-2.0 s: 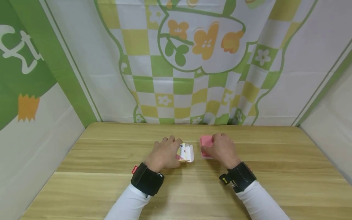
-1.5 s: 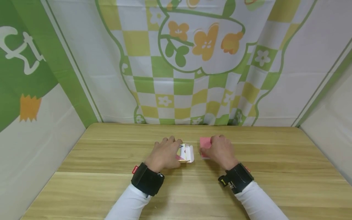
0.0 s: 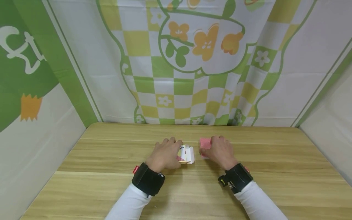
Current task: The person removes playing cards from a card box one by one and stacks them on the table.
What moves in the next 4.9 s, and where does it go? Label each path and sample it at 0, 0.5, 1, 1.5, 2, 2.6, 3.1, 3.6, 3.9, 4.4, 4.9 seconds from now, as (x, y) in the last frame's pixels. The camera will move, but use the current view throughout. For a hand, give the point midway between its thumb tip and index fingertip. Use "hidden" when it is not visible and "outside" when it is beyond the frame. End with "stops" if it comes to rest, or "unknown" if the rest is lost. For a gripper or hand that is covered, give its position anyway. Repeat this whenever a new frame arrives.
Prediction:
white and yellow card box: (184, 154) (183, 154) (184, 155) (183, 152) (184, 150) (184, 148) (182, 148) stops
left hand: (175, 153) (175, 153) (175, 153) (175, 153) (178, 149) (180, 148) (176, 148) stops
right hand: (201, 149) (201, 149) (201, 148) (187, 145) (185, 149) (187, 150) (190, 148) (194, 146) (194, 147) (194, 143) (186, 151)

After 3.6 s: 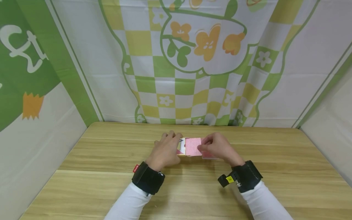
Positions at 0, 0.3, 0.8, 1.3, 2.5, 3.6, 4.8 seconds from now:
pink-backed playing card: (193, 147) (194, 147) (193, 147) (195, 149) (195, 151) (199, 151) (207, 137)
right hand: (195, 146) (195, 147) (194, 144) (187, 151) (188, 153) (194, 152) (201, 140)

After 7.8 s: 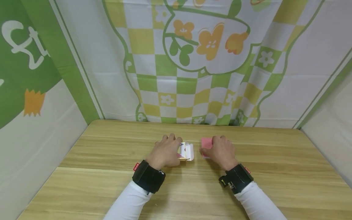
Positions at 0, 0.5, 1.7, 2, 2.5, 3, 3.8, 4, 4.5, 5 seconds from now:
right hand: (202, 148) (202, 148) (190, 144) (186, 148) (186, 152) (188, 152) (197, 150) (198, 148) (190, 150) (189, 153)

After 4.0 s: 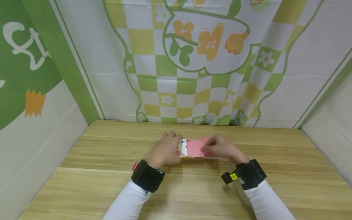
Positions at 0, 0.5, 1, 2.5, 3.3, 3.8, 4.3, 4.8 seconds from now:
pink-backed playing card: (195, 149) (197, 150) (196, 150) (206, 136) (207, 137) (207, 141) (206, 144) (206, 144)
right hand: (198, 148) (191, 150) (189, 153) (202, 141) (201, 140) (202, 144) (203, 145) (203, 147)

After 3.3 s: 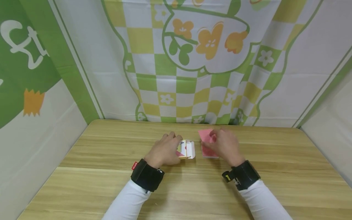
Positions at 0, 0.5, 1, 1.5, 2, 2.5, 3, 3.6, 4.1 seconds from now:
pink-backed playing card: (207, 136) (207, 140) (206, 144) (206, 144) (206, 144) (206, 144) (206, 144) (206, 144) hidden
right hand: (201, 140) (202, 143) (202, 145) (202, 146) (202, 146) (202, 147) (202, 147) (192, 141) (186, 148)

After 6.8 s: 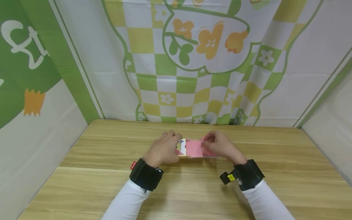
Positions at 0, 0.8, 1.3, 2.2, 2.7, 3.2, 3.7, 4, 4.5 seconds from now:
pink-backed playing card: (194, 149) (196, 151) (197, 151) (204, 146) (207, 139) (208, 139) (208, 140) stops
right hand: (197, 143) (188, 154) (191, 154) (202, 150) (204, 142) (202, 142) (204, 144) stops

